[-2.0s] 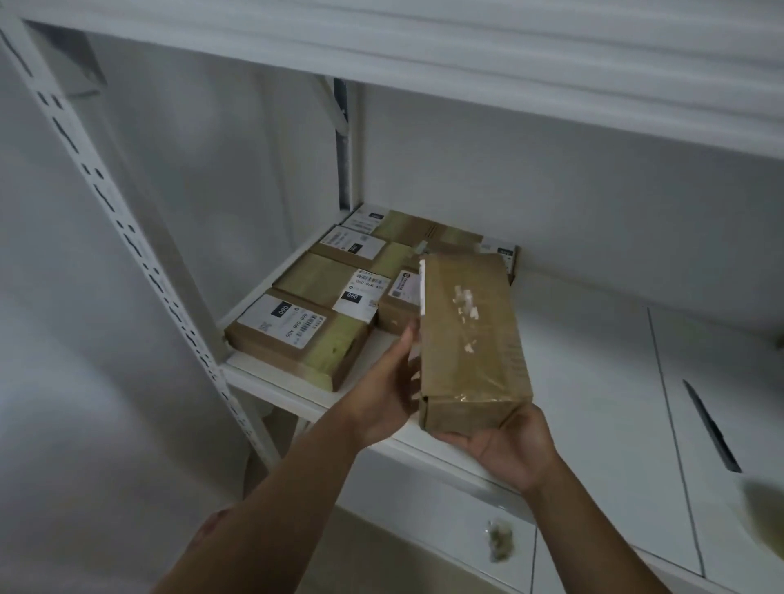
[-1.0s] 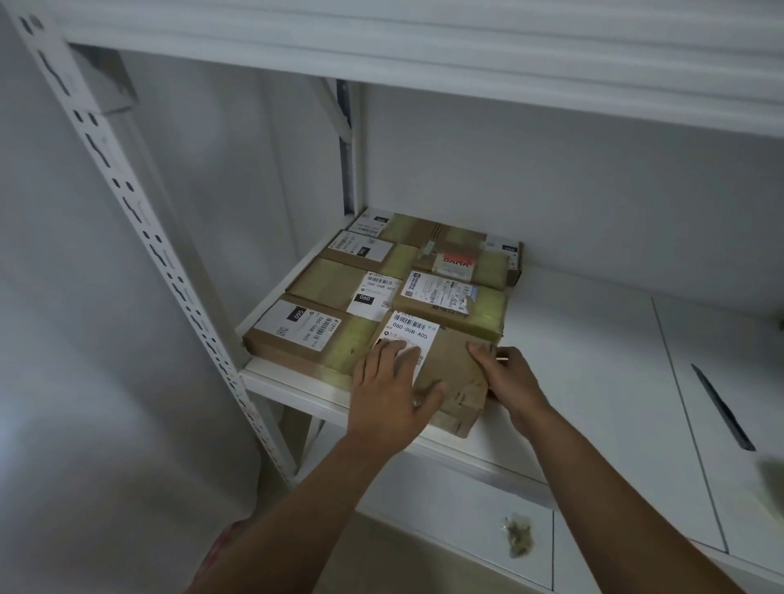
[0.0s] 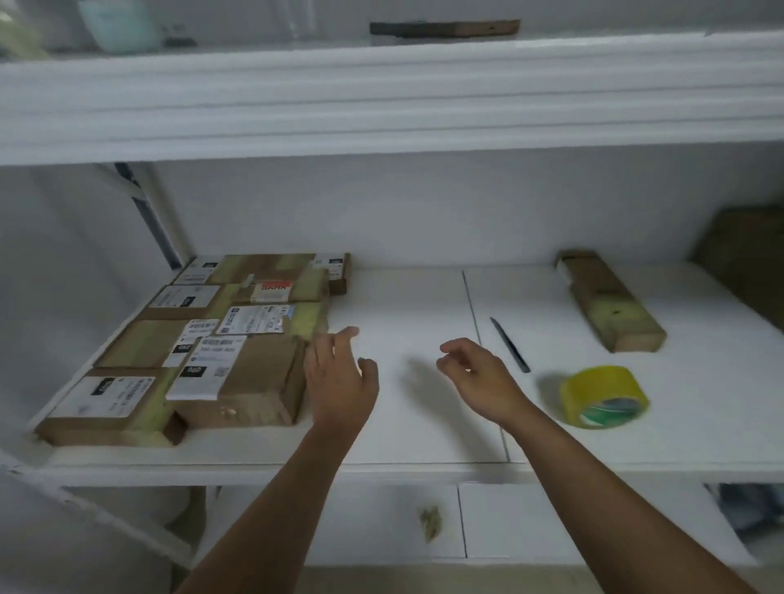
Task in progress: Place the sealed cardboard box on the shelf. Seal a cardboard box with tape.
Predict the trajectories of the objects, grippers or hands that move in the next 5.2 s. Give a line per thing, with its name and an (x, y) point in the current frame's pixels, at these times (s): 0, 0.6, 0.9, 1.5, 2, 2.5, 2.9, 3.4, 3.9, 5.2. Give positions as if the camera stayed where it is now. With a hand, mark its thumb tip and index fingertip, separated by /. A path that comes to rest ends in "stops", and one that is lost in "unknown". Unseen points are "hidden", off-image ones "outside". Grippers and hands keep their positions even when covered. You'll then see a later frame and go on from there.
large long cardboard box: (750, 255) (750, 255) (750, 255) outside outside (624, 250) (450, 278) (418, 333) (447, 350) (629, 345)
yellow tape roll: (604, 397) (604, 397) (604, 397) (604, 397) (604, 397) (604, 397) (604, 397) (565, 405) (584, 409) (624, 378)
left hand: (359, 364)/(353, 338) (611, 358)/(603, 347) (652, 331)/(640, 323) outside outside (735, 267)/(672, 273) (475, 294)/(469, 295) (432, 327)/(417, 333) (446, 355)/(452, 361) (565, 387)/(561, 373)
right hand: (441, 360)/(438, 352) (672, 367)/(666, 369) (693, 339)/(692, 331) outside outside (751, 334)/(752, 268) (623, 249)/(584, 235) (535, 386)/(536, 378) (547, 389)/(557, 380) (633, 381)/(639, 377)

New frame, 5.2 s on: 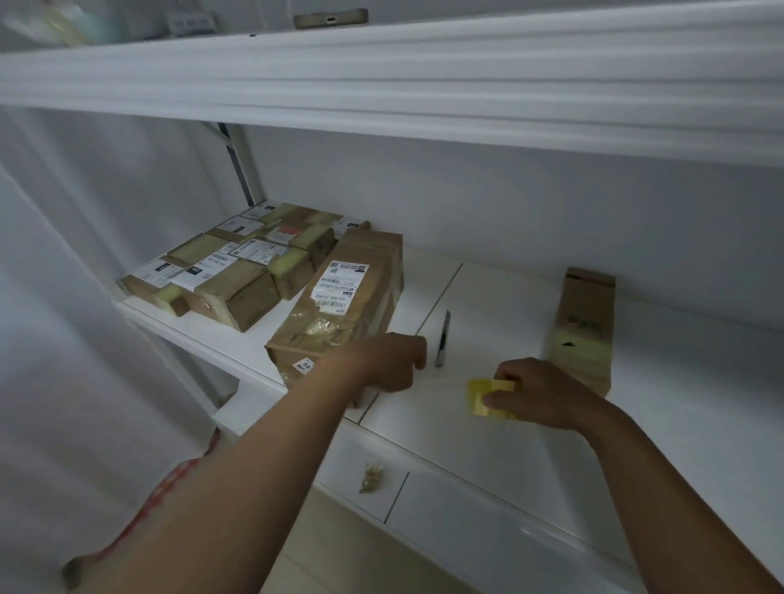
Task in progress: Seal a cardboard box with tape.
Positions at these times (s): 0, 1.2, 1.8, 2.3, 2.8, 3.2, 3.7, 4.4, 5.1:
large long cardboard box: (341, 306) (341, 306) (341, 306) (341, 306) (341, 306) (341, 306) (341, 306) (504, 366) (522, 369)
yellow tape roll: (492, 398) (452, 427) (530, 475) (610, 391) (581, 397) (579, 404) (577, 407) (570, 413) (565, 419)
left hand: (403, 372)/(419, 363) (350, 346)/(356, 349) (433, 378)/(438, 390) (471, 337)/(478, 330) (439, 360)/(450, 355) (443, 352)/(447, 347) (440, 348)/(444, 344) (448, 362)/(440, 350) (521, 429)/(473, 390)
right hand: (482, 398)/(498, 400) (409, 355)/(414, 320) (499, 397)/(483, 371) (592, 328)/(592, 340) (561, 339)/(563, 346) (549, 357)/(559, 356) (543, 360)/(556, 359) (541, 364)/(552, 368) (543, 367)/(551, 375)

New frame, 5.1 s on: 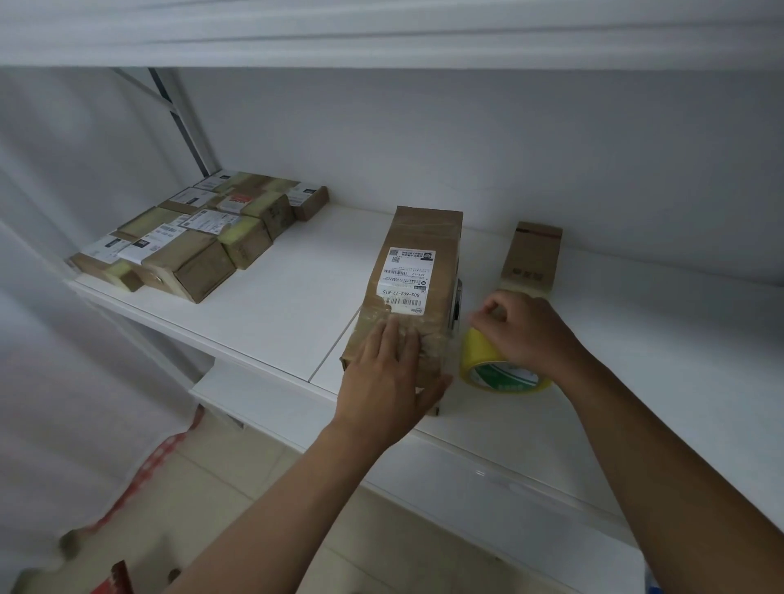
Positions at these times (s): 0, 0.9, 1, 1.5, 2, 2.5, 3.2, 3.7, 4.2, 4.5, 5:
large long cardboard box: (409, 304) (411, 303) (410, 303) (403, 301) (373, 288) (385, 297) stops
yellow tape roll: (503, 364) (501, 367) (500, 366) (483, 369) (407, 311) (330, 296) (348, 299) (367, 305) (360, 302) (358, 301) (371, 302)
left hand: (446, 370)/(409, 340) (446, 373)/(410, 340) (446, 369)/(411, 334) (432, 364)/(400, 343) (344, 324)/(341, 299) (295, 330)/(313, 316) (330, 342)/(328, 310) (333, 339)/(320, 306) (352, 343)/(342, 317) (352, 341)/(343, 324) (361, 343)/(348, 316)
right hand: (468, 312)/(477, 320) (470, 318)/(480, 327) (470, 318)/(480, 326) (462, 328)/(467, 334) (415, 338)/(424, 283) (335, 324)/(362, 283) (354, 330)/(368, 301) (381, 330)/(388, 303) (363, 330)/(374, 302) (354, 332)/(371, 297) (378, 325)/(393, 300)

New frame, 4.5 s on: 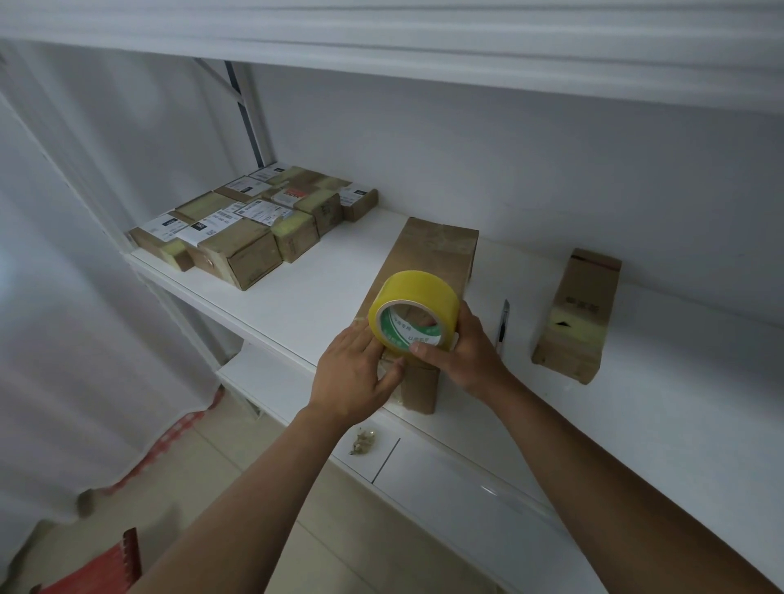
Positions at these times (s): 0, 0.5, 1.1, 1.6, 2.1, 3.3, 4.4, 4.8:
large long cardboard box: (421, 303) (420, 301) (419, 302) (416, 301) (415, 301) (416, 304) (363, 277) (416, 298)
yellow tape roll: (414, 314) (428, 317) (438, 322) (438, 324) (462, 332) (491, 359) (420, 325) (411, 313)
left hand: (403, 353)/(392, 333) (412, 356)/(398, 326) (419, 363)/(407, 335) (427, 362)/(418, 343) (429, 380)/(426, 339) (449, 377)/(441, 340) (374, 338)/(368, 292) (399, 359)/(389, 323)
right hand: (408, 344)/(426, 310) (432, 340)/(452, 317) (448, 348)/(459, 330) (433, 347)/(449, 323) (449, 348)/(473, 324) (480, 370)/(479, 367) (410, 341)/(406, 342) (424, 314)/(459, 320)

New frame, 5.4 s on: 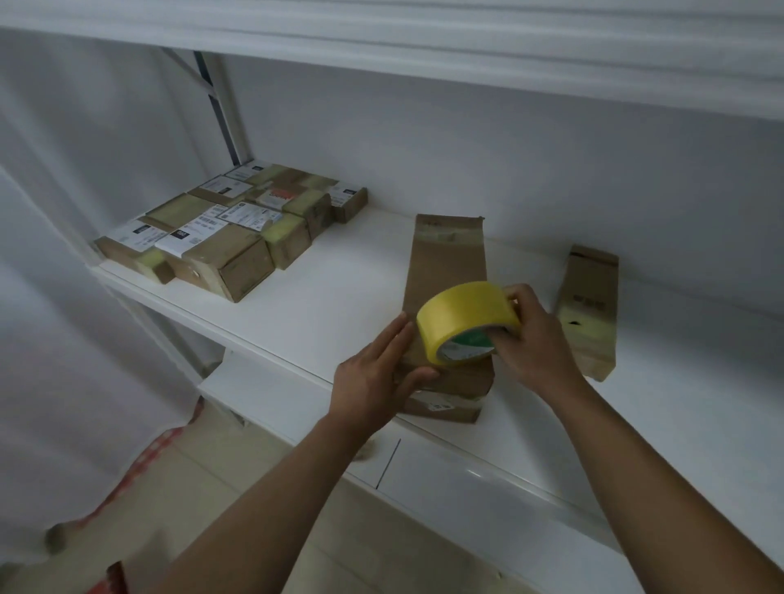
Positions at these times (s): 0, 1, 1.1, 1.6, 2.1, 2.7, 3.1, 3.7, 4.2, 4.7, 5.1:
large long cardboard box: (446, 309) (448, 311) (448, 311) (448, 310) (449, 311) (450, 310) (449, 312) (449, 311) (445, 311) (398, 295) (415, 302)
yellow tape roll: (468, 323) (472, 322) (473, 322) (475, 322) (497, 318) (491, 319) (530, 322) (531, 336) (525, 351) (431, 295) (388, 310)
left hand: (433, 366)/(411, 323) (427, 386)/(428, 344) (427, 385)/(429, 346) (421, 386)/(433, 351) (428, 387)/(440, 348) (439, 387)/(448, 356) (448, 405)/(447, 355) (465, 397)/(465, 365) (479, 395)/(474, 345) (409, 351)/(395, 311) (403, 351)/(398, 328)
right hand: (484, 322)/(494, 304) (466, 335)/(477, 323) (470, 333)/(476, 325) (485, 322)/(490, 311) (504, 311)/(511, 292) (489, 329)/(489, 322) (531, 326)/(532, 320) (524, 342)/(522, 334) (504, 362)/(495, 361) (425, 311)/(435, 321) (404, 325)/(435, 319)

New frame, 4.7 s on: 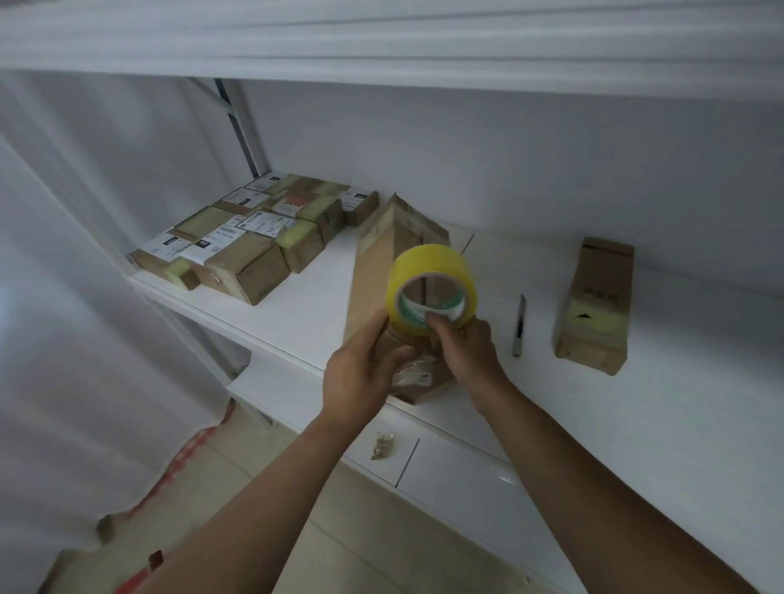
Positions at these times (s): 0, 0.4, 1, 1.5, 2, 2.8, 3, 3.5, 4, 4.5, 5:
large long cardboard box: (398, 291) (416, 298) (416, 300) (418, 300) stops
yellow tape roll: (431, 290) (391, 307) (420, 303) (441, 301) (433, 302) (467, 301) (482, 302) (469, 302) (513, 311) (506, 306) (490, 305)
left hand: (409, 345)/(395, 306) (404, 345)/(399, 323) (402, 347)/(400, 326) (404, 344)/(409, 326) (403, 342)/(412, 329) (433, 352)/(421, 326) (432, 353)/(422, 326) (433, 352)/(430, 332) (450, 364)/(440, 329) (450, 365)/(447, 326) (453, 366)/(449, 331)
right hand: (423, 306)/(438, 317) (405, 320)/(437, 315) (424, 318)/(451, 302) (450, 313)/(467, 285) (453, 306)/(466, 275) (482, 310)/(492, 298) (495, 314)/(503, 294) (472, 322)/(486, 305) (507, 327)/(511, 312) (484, 322)/(490, 306) (492, 317)/(509, 290)

